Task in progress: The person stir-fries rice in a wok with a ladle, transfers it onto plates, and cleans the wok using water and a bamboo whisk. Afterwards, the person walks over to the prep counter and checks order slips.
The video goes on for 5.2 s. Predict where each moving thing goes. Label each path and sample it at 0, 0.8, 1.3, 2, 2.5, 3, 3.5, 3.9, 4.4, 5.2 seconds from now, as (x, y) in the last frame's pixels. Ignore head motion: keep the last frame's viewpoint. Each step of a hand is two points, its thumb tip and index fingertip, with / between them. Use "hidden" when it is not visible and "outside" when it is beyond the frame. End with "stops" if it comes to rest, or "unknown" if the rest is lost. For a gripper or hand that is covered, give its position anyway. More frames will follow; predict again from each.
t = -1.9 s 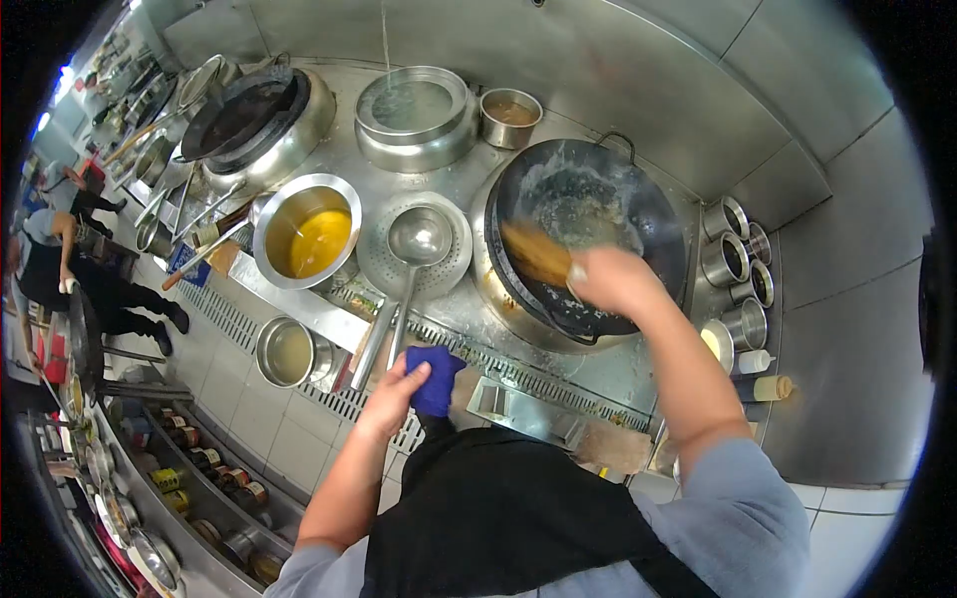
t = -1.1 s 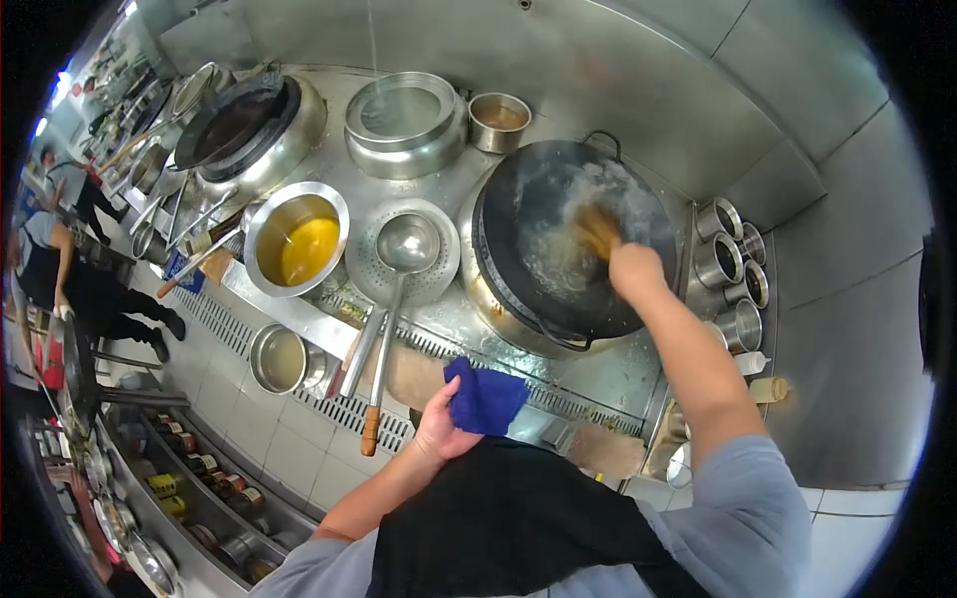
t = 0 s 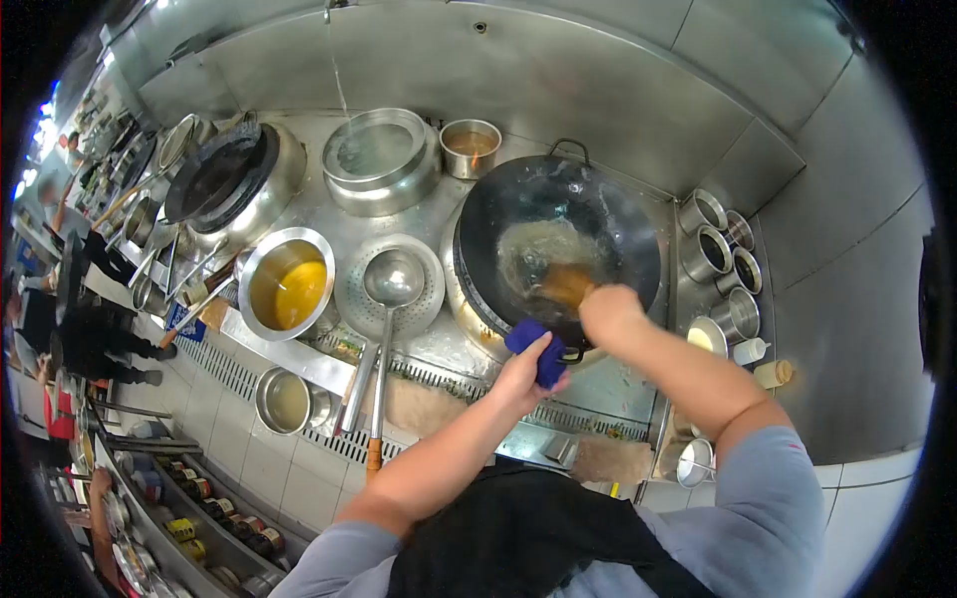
black wok: (558, 248) (557, 250) (557, 253) (559, 253) (555, 256) (558, 257) (560, 258) (566, 270) (564, 296) (585, 280)
bamboo whisk: (568, 287) (549, 299) (622, 278) (611, 260) (586, 212) (640, 315) (655, 193) (667, 380) (684, 444) (694, 456)
blue cloth: (538, 351) (537, 346) (539, 349) (540, 349) (536, 349) (532, 352) (530, 352) (531, 364) (506, 393) (514, 376)
left hand: (546, 337)/(556, 350) (551, 348)/(548, 352) (548, 346)/(547, 350) (551, 347)/(547, 350) (545, 347)/(543, 349) (539, 344)/(542, 353) (538, 342)/(540, 351) (543, 362)/(541, 365) (517, 397)/(513, 394) (522, 393)/(515, 380)
right hand: (591, 300)/(592, 293) (576, 319)/(577, 319) (624, 300)/(625, 293) (613, 281)/(615, 285) (595, 248)/(594, 234) (659, 323)/(658, 312) (651, 232)/(658, 207) (652, 417)/(654, 374) (639, 464)/(644, 418) (632, 478)/(635, 435)

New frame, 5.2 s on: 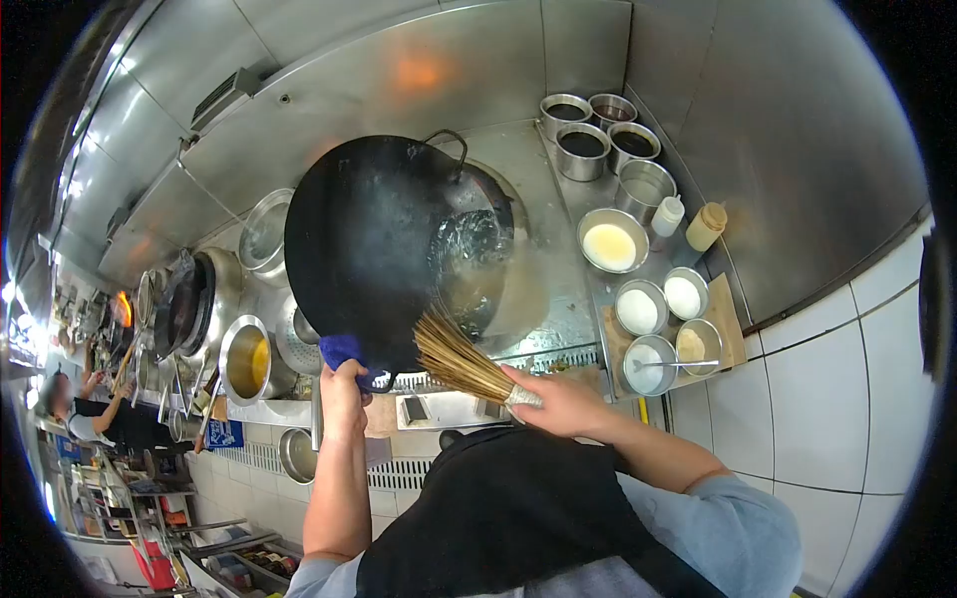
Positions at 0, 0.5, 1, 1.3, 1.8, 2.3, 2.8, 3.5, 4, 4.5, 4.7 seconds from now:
black wok: (392, 251) (439, 251) (387, 287) (400, 276) (394, 245) (380, 240) stops
bamboo whisk: (471, 368) (439, 251) (499, 247) (495, 129) (558, 305) (532, 335) (535, 324) stops
blue cloth: (344, 354) (396, 385) (357, 398) (371, 374) (393, 321) (381, 397) (350, 410) stops
steel ladle with wooden handle: (316, 396) (316, 396) (316, 396) (316, 396) (316, 396) (316, 396) (271, 370) (224, 240) (216, 254) (212, 205) (220, 223)
left hand: (358, 365)/(352, 357) (407, 391)/(396, 370) (375, 404)/(368, 392) (382, 371)/(384, 371) (398, 318)/(407, 328) (388, 410)/(378, 403) (340, 454)/(338, 457) (312, 460)/(317, 456) (298, 479)/(302, 478) stops
right hand: (517, 410)/(507, 365) (443, 306)/(458, 262) (548, 271)/(514, 250) (517, 182)/(510, 132) (550, 344)/(561, 308) (495, 354)/(494, 314) (375, 431)/(367, 411) (301, 268)/(303, 263) (250, 240)/(254, 241) (251, 229)/(252, 233) (274, 249)/(280, 252)

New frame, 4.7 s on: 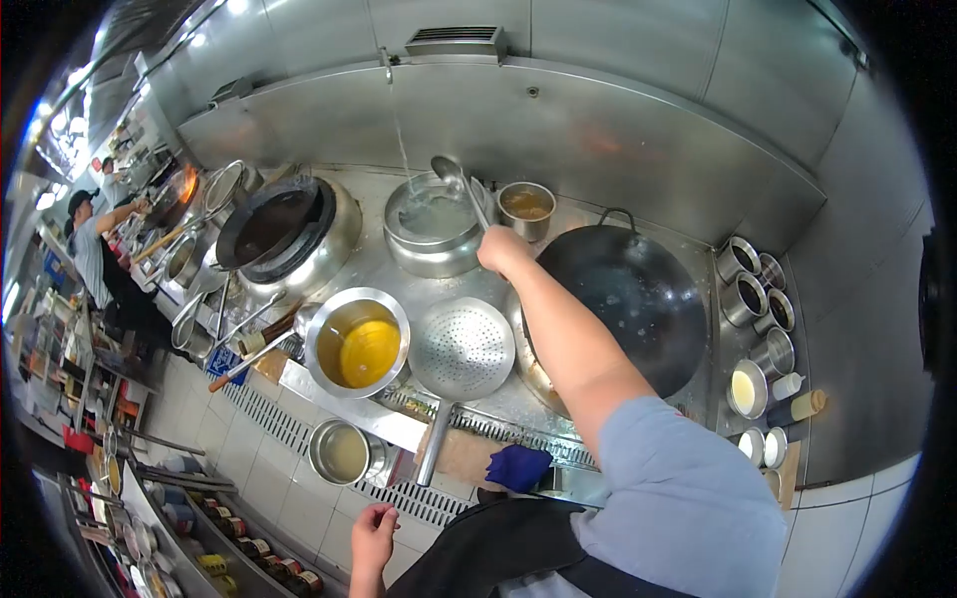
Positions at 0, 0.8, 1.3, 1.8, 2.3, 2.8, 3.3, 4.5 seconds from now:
steel ladle with wooden handle: (464, 184) (554, 215) (680, 285) (742, 280) (603, 260) (466, 202) (476, 207) (751, 278)
left hand: (392, 510)/(391, 508) (490, 479)/(486, 472) (649, 419)/(631, 415) (648, 418)/(624, 418) (624, 446)/(622, 429) (424, 535)/(420, 535) (399, 548)/(394, 549) (472, 533)/(465, 532)
right hand: (485, 248)/(488, 255) (637, 284)/(611, 288) (725, 346)/(723, 349) (772, 427)/(770, 398) (651, 385)/(648, 378) (481, 263)/(481, 269) (494, 208)/(501, 211) (772, 300)/(775, 303)

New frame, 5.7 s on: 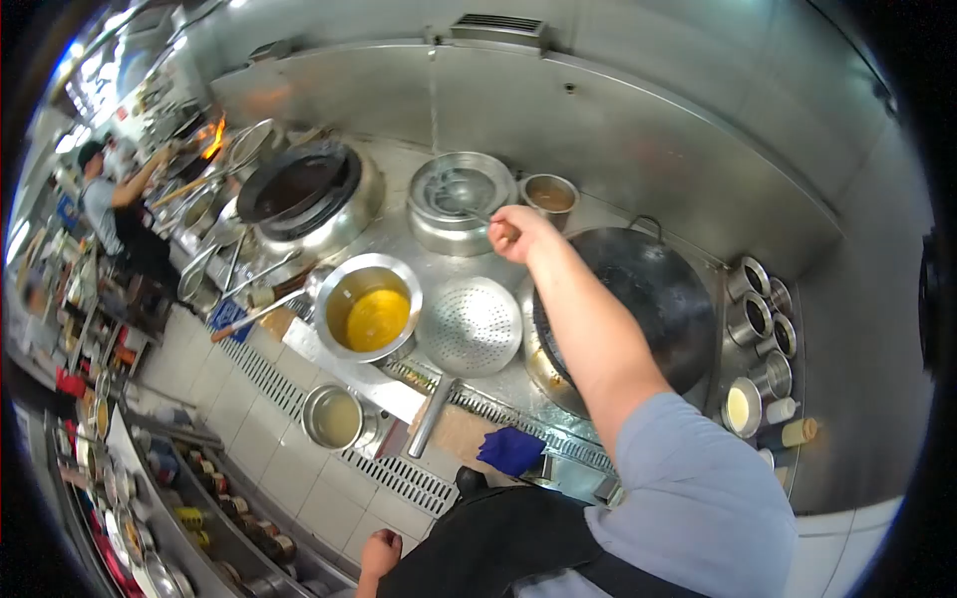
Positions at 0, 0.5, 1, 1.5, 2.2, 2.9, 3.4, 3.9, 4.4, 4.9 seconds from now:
steel ladle with wooden handle: (470, 209) (591, 179) (723, 265) (741, 324) (753, 316) (753, 262) (501, 188) (483, 205) (623, 280) (742, 352)
left hand: (397, 537)/(393, 539) (395, 498)/(390, 500) (432, 513)/(426, 513) (476, 503)/(467, 502) (483, 539)/(473, 539) (474, 491)/(467, 489) (414, 520)/(411, 522) (392, 520)/(388, 522) (479, 464)/(460, 473) (633, 425)/(634, 419)
right hand: (493, 219)/(501, 220) (614, 177)/(618, 181) (742, 258)/(748, 263) (778, 335)/(777, 340) (768, 346)/(772, 352) (740, 393)/(738, 371) (509, 246)/(513, 249) (520, 221)/(502, 227) (700, 370)/(673, 363) (702, 506)/(716, 479)

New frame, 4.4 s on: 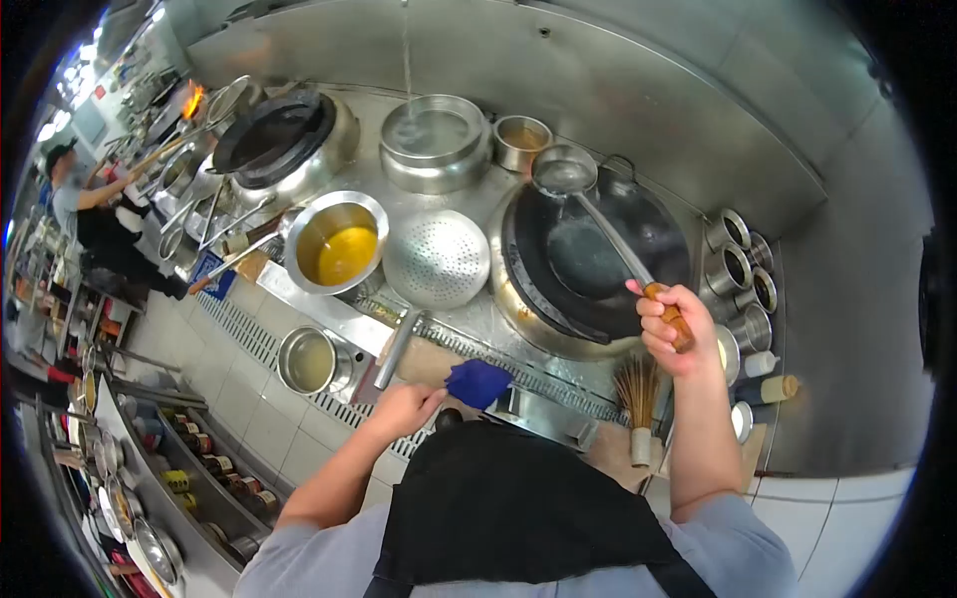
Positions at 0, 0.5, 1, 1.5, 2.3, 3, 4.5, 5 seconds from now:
black wok: (598, 251) (602, 254) (593, 253) (593, 255) (595, 255) (596, 253) (587, 252) (571, 273)
bamboo whisk: (639, 404) (639, 404) (639, 404) (644, 405) (577, 217) (615, 282) (652, 245) (625, 365)
steel ladle with wooden handle: (585, 202) (721, 293) (684, 379) (681, 389) stops
left hand: (441, 393)/(424, 403) (598, 352)/(599, 346) (616, 347)/(591, 346) (615, 346)/(593, 344) (605, 346)/(588, 345) (598, 355)/(599, 335) (599, 341)/(590, 331) (585, 392)/(555, 380)
right hand: (665, 291)/(636, 283) (676, 451)/(691, 423) (639, 486)/(653, 474) (632, 458)/(660, 430) (591, 253)/(596, 243) (637, 290)/(637, 289) (682, 289)/(684, 260) (655, 426)/(662, 388)

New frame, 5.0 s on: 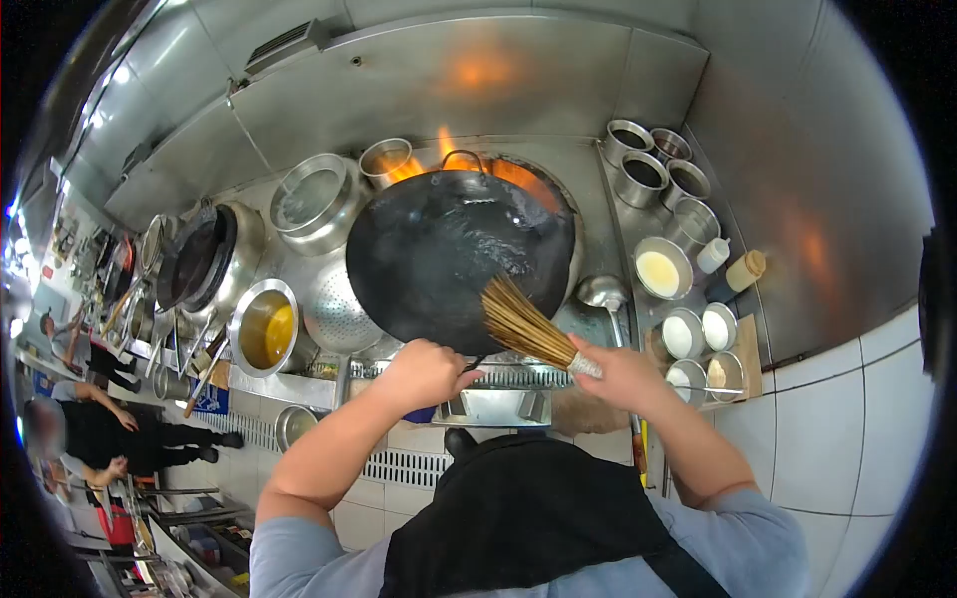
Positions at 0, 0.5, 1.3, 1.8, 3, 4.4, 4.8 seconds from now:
black wok: (459, 263) (464, 256) (519, 213) (457, 265) (471, 230) stops
bamboo whisk: (534, 329) (537, 358) (562, 353) (580, 279) (430, 223) (579, 323) (558, 347)
left hand: (478, 375)/(447, 375) (475, 396)/(442, 386) (532, 380)/(506, 365) (485, 382)/(453, 382) (489, 325)/(475, 327) (452, 453)/(443, 441) (435, 517)/(425, 509)
right hand: (579, 379)/(575, 336) (562, 417)/(565, 371) (569, 408)/(577, 369) (616, 325)/(614, 291) (468, 245)/(465, 222) (587, 365)/(582, 336) (552, 378)/(533, 347)

